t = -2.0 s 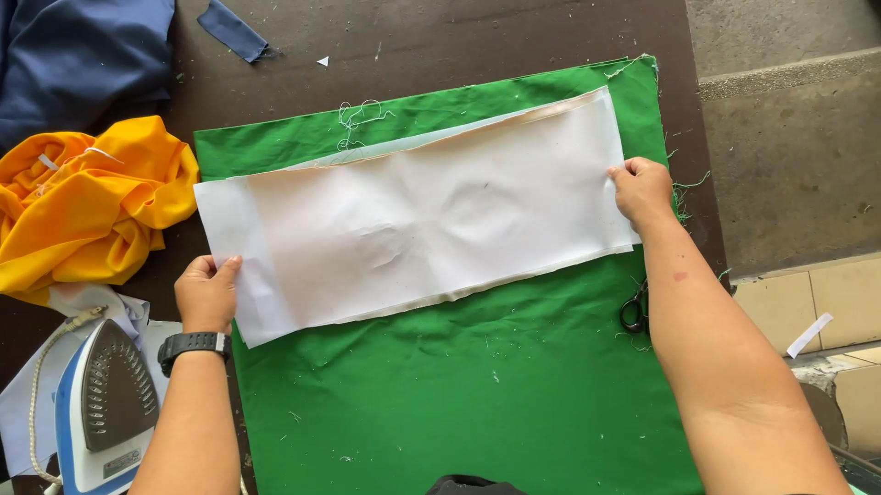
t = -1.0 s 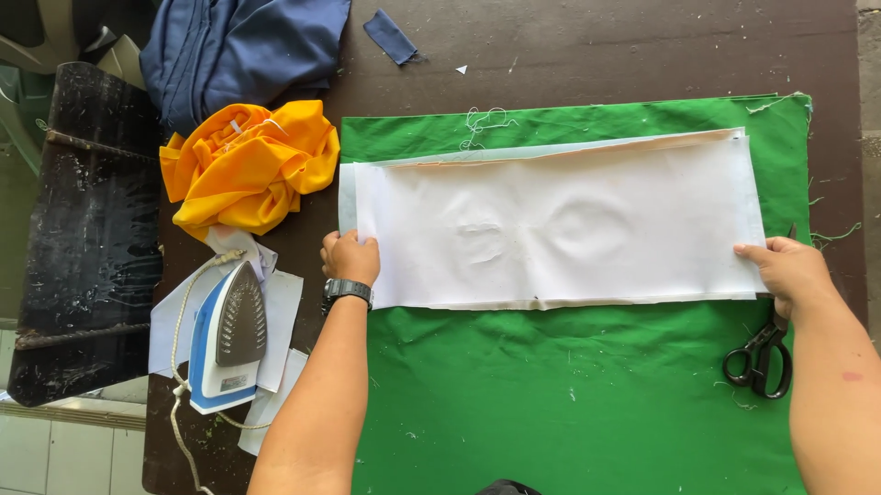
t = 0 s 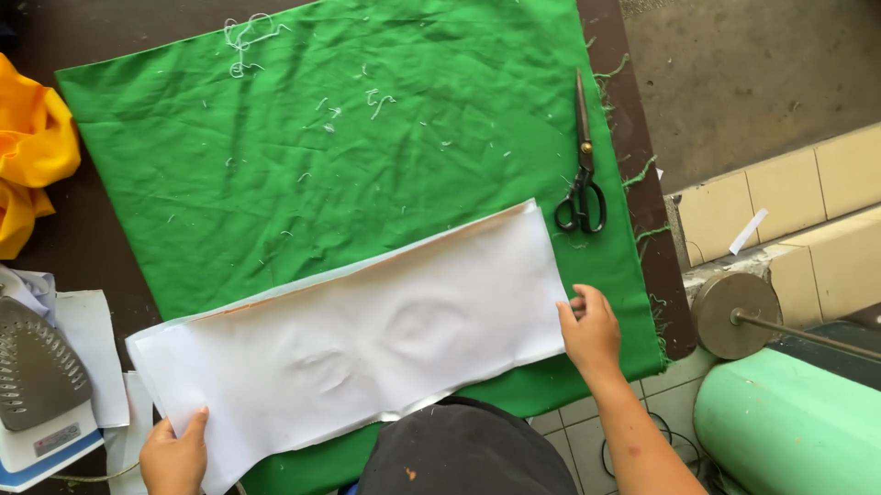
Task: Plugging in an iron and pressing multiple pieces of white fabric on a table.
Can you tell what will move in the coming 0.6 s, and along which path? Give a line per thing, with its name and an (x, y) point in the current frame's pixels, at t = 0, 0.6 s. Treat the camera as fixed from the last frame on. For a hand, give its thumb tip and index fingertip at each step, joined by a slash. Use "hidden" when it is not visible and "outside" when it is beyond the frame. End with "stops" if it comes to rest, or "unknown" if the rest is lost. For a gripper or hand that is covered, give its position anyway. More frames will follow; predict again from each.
left hand: (200, 410)/(196, 416) (191, 424)/(190, 454)
right hand: (562, 306)/(573, 293) (558, 286)/(561, 294)

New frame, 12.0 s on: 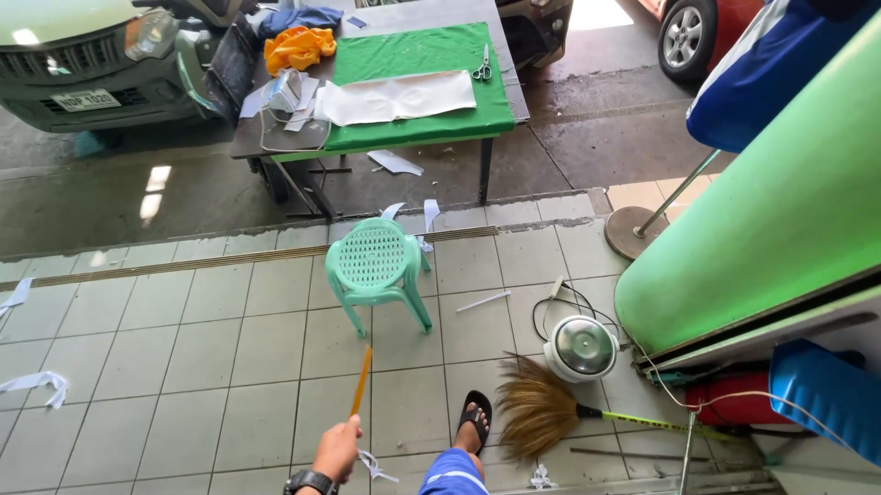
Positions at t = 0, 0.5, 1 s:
orange ruler: (361, 385) (401, 267) (422, 150)
orange pencil: hidden (623, 393) (554, 190)
left hand: (352, 414)/(361, 433) (393, 283)/(400, 298) (424, 149)/(425, 151)

